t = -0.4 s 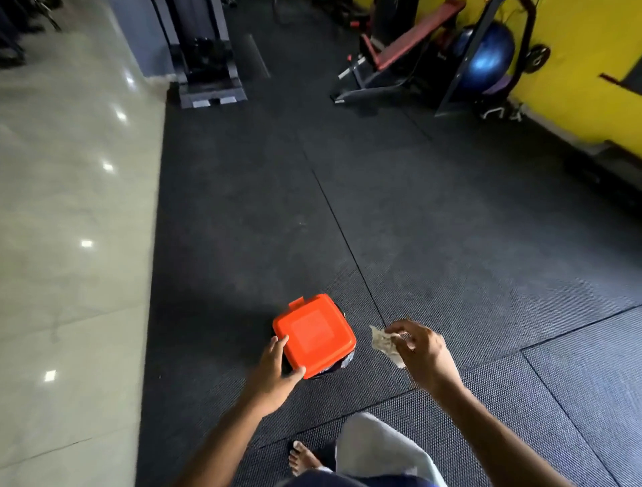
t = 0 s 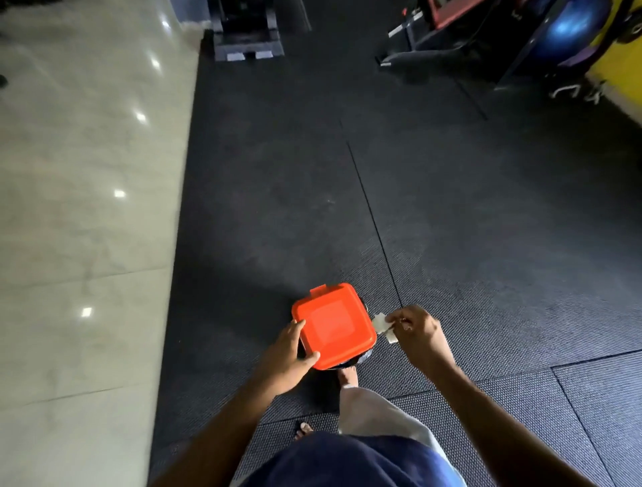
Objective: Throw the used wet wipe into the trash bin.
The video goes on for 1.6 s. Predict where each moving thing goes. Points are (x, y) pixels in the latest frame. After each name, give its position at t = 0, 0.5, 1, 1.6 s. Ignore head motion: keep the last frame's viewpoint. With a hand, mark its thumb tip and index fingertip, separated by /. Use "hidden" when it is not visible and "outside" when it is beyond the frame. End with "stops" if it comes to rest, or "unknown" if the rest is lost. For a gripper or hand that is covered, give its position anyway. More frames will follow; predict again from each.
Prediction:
crumpled white wet wipe: (384, 326) (367, 318) (346, 301) hidden
left hand: (319, 351)/(301, 317) (326, 336)/(311, 310) (323, 330)/(308, 305) (316, 315)/(303, 288)
right hand: (397, 325)/(388, 323) (376, 322)/(371, 318) (371, 322)/(365, 304) (369, 308)/(370, 288)

